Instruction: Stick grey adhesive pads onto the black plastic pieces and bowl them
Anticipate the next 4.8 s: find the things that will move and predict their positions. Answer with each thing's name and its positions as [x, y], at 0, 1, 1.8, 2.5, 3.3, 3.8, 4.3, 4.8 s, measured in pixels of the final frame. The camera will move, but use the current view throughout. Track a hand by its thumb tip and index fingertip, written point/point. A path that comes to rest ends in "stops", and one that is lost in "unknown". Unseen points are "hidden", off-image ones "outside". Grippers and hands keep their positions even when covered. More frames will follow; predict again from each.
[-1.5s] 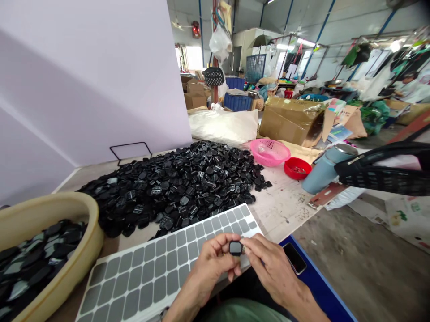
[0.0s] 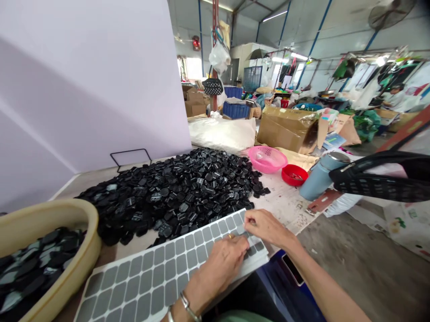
grey adhesive pad: [246, 234] [250, 238] [235, 270] [235, 254] [234, 255] [233, 256] hidden hidden
black plastic piece: hidden [193, 216] [232, 255] [234, 257] [234, 256] [234, 256] hidden hidden
grey adhesive pad: [249, 230] [249, 230] hidden hidden hidden hidden hidden [240, 238]
right hand: [251, 222]/[251, 228] [254, 242]/[246, 234] [247, 268]/[236, 255] [251, 258]/[238, 251] [249, 260]/[237, 253] [247, 262]/[236, 261] [249, 229]/[247, 234] [244, 227]/[244, 233]

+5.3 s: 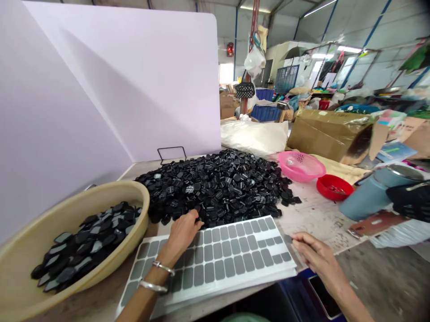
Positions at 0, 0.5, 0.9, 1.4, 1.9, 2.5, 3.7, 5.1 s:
grey adhesive pad: [288, 239] [276, 239] [247, 269] [254, 285] [257, 251] [251, 256] hidden hidden
black plastic piece: hidden [198, 217] [248, 249] [248, 259] [248, 254] [251, 257] hidden hidden
left hand: [200, 220]/[200, 219] [195, 217]/[192, 221] [240, 253]/[243, 257] [256, 266]/[251, 253] [257, 265]/[251, 247] [259, 268]/[253, 249] [255, 256]/[263, 263] [186, 222]/[186, 228]
right hand: [294, 239]/[290, 240] [282, 242]/[279, 244] [257, 269]/[244, 242] [260, 281]/[247, 253] [270, 260]/[260, 248] [267, 264]/[254, 256] [263, 236]/[261, 242] [279, 243]/[276, 245]

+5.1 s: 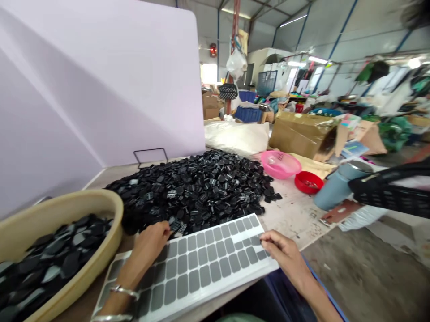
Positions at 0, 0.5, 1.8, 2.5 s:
grey adhesive pad: [256, 240] [226, 288] [236, 263] hidden
black plastic piece: [169, 232] [225, 253] [236, 264] hidden
left hand: [169, 231]/[168, 238] [228, 257]/[227, 241] [247, 275]/[241, 257] [239, 255]/[241, 258]
right hand: [264, 242]/[261, 245] [233, 286]/[221, 257] [249, 265]/[239, 262] [274, 246]/[268, 247]

